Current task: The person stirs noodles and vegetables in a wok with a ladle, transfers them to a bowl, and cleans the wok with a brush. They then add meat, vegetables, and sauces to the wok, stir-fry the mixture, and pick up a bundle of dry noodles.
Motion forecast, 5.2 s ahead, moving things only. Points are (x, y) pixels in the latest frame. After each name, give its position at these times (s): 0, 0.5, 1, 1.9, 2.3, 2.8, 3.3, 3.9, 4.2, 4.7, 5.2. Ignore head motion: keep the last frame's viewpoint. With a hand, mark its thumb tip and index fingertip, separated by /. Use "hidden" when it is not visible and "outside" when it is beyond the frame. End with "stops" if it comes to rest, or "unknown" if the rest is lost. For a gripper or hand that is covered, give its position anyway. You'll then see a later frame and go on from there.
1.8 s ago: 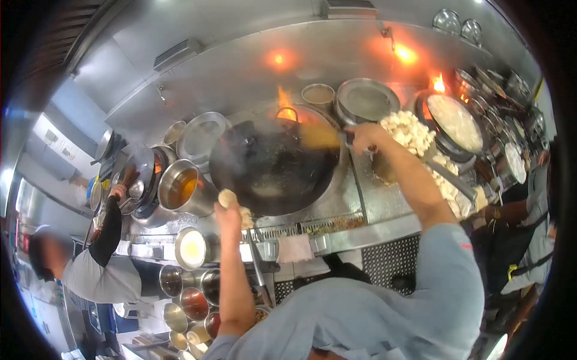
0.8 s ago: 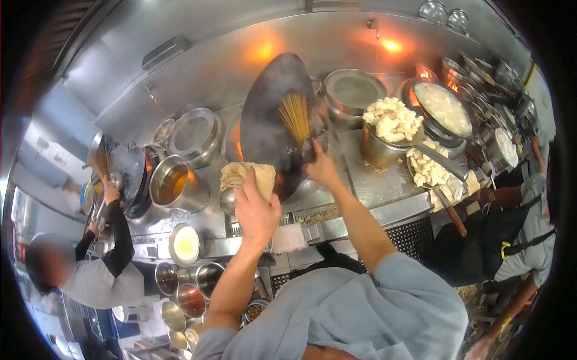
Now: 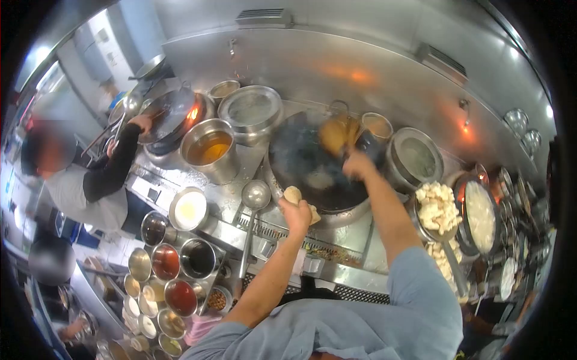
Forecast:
bamboo wok brush: (342, 139) (351, 141) (390, 184) (360, 269) stops
beige cloth: (299, 202) (304, 200) (244, 317) outside outside (261, 353) (268, 354) outside outside outside outside
long steel ladle: (251, 225) (251, 225) (251, 225) (238, 251) (221, 165) (234, 149) (336, 183) (318, 217) stops
left hand: (301, 201)/(286, 196) (305, 200)/(288, 197) (241, 316)/(239, 298) outside outside/(259, 359) (269, 348)/(267, 346) (266, 346)/(271, 344) outside outside outside outside
right hand: (349, 166)/(350, 146) (364, 161)/(359, 138) (366, 230)/(376, 207) (249, 276)/(251, 270) (240, 184)/(244, 186) (254, 154)/(246, 158) (364, 203)/(355, 197) (176, 313)/(163, 305) outside (172, 349)/(171, 347) (163, 357)/(163, 356)

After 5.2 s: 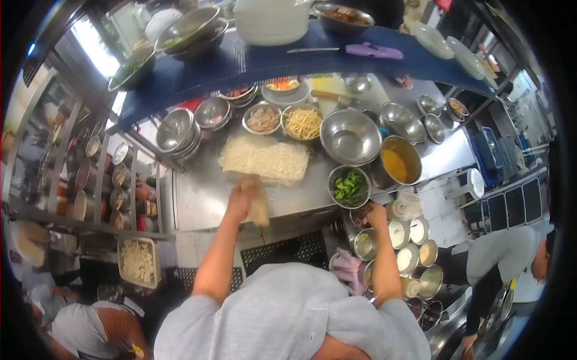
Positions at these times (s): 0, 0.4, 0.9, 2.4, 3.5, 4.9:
beige cloth: (256, 202) (257, 142) (241, 169) outside outside (343, 337)
small steel meat bowl: (262, 119) (263, 120) (254, 134) outside outside (346, 352)
left hand: (257, 184)/(255, 176) (262, 130)/(265, 131) (243, 149)/(246, 147) outside outside (349, 343)/(352, 341)
right hand: (364, 210)/(364, 206) (355, 215)/(359, 213) (372, 212)/(371, 211) outside outside outside

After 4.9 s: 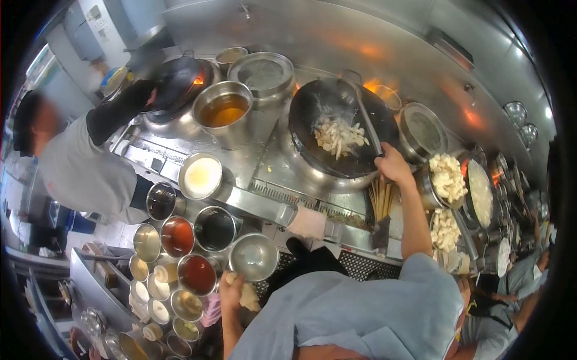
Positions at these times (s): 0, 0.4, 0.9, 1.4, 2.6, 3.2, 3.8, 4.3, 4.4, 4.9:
beige cloth: (243, 291) (267, 306) outside outside outside outside (293, 307) (350, 181) (351, 182) (247, 264)
long steel ladle: (367, 121) (370, 129) (373, 139) (376, 150) (251, 285) (259, 287) (304, 230) (380, 156) (380, 153) (246, 233)
small steel meat bowl: (253, 257) (255, 272) outside outside stops
left hand: (242, 277)/(239, 274) (255, 293)/(252, 291) outside outside/(261, 352) (303, 358)/(294, 357) (302, 359)/(295, 354) (302, 306)/(290, 294) (356, 187)/(347, 167) (361, 182)/(351, 159) (259, 263)/(250, 239)
right hand: (379, 158)/(378, 151) (303, 89)/(301, 88) (306, 69)/(306, 69) (396, 136)/(379, 131) (298, 295)/(288, 284) (306, 295)/(295, 287) (365, 259)/(340, 255) (384, 209)/(384, 189) (378, 213)/(377, 192) (273, 293)/(270, 291)

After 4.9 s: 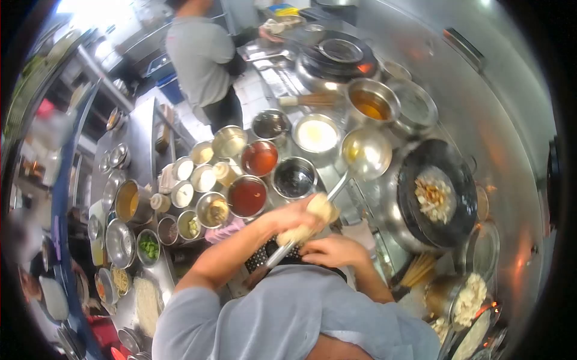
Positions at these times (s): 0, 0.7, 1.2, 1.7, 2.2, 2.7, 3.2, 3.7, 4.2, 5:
beige cloth: (309, 219) (231, 226) (222, 202) (223, 174) (240, 155) (181, 259) (197, 299) (192, 285) (186, 262) (189, 250)
long steel ladle: (329, 198) (237, 207) (222, 192) (225, 166) (241, 153) (175, 228) (183, 273) (179, 261) (176, 240) (181, 225)
small sauce spoon: hidden (270, 124) (276, 126) (282, 121) (273, 118) hidden hidden hidden hidden hidden
small seasoning spoon: hidden hidden hidden hidden hidden hidden (171, 193) (178, 191) (183, 167) (195, 154)
left hand: (321, 226)/(327, 204) (243, 223)/(245, 212) (229, 192)/(233, 185) (231, 159)/(234, 160) (245, 142)/(254, 148) (185, 252)/(185, 240) (196, 292)/(195, 282) (190, 275)/(191, 270) (186, 253)/(187, 249) (188, 240)/(190, 232)
right hand: (307, 257)/(305, 254) (281, 124)/(283, 122) (282, 130)/(282, 132) (291, 123)/(289, 125) (287, 124)/(285, 121) (236, 132)/(237, 122) (168, 188)/(171, 185) (179, 178)/(183, 180) (180, 156)/(184, 160) (198, 138)/(201, 141)

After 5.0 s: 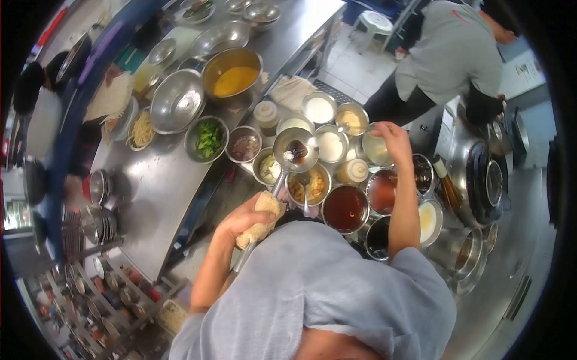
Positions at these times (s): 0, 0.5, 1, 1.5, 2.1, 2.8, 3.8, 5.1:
beige cloth: (261, 220) (274, 221) (258, 225) (219, 266) (213, 240) (222, 234) (233, 242) (232, 244)
long steel ladle: (278, 187) (288, 183) (281, 188) (223, 223) (221, 198) (229, 186) (243, 196) (253, 198)
dark sauce squeeze bottle: (266, 117) (266, 117) (266, 117) (258, 117) (260, 78) (266, 111) (258, 113) (258, 113)
amber squeeze bottle: (352, 171) (352, 171) (352, 171) (352, 171) (352, 171) (352, 171) (298, 132) (329, 129)
left hand: (274, 218)/(277, 198) (280, 219)/(283, 199) (273, 222)/(280, 203) (235, 253)/(231, 234) (232, 225)/(232, 208) (234, 224)/(234, 204) (244, 232)/(245, 208) (253, 232)/(254, 214)
right hand: (380, 125)/(375, 126) (370, 119)/(367, 121) (372, 125)/(371, 124) (249, 133)/(256, 100) (245, 107)/(235, 106) (265, 124)/(271, 97) (310, 152)/(303, 115) (332, 156)/(328, 126)

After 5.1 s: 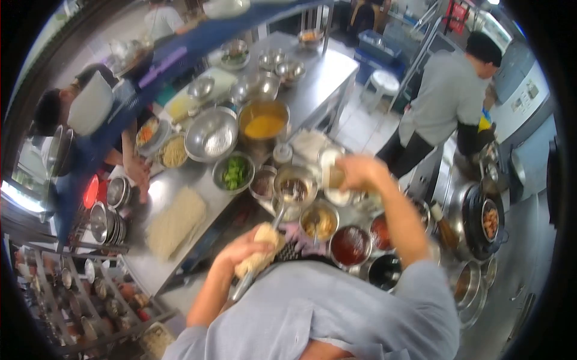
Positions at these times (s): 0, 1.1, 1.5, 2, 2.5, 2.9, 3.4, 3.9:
beige cloth: (259, 249) (369, 286) outside outside outside outside (355, 359) hidden
long steel ladle: (278, 219) (371, 284) outside outside outside outside outside hidden
amber squeeze bottle: (341, 173) (367, 212) stops
left hand: (274, 247)/(275, 235) (383, 280)/(386, 273) (387, 345)/(374, 358) outside outside (346, 351)/(363, 358) (323, 324)/(332, 311) (232, 292)/(231, 283)
right hand: (343, 192)/(341, 169) (326, 308)/(327, 293) outside outside outside outside outside (281, 309)/(288, 300)

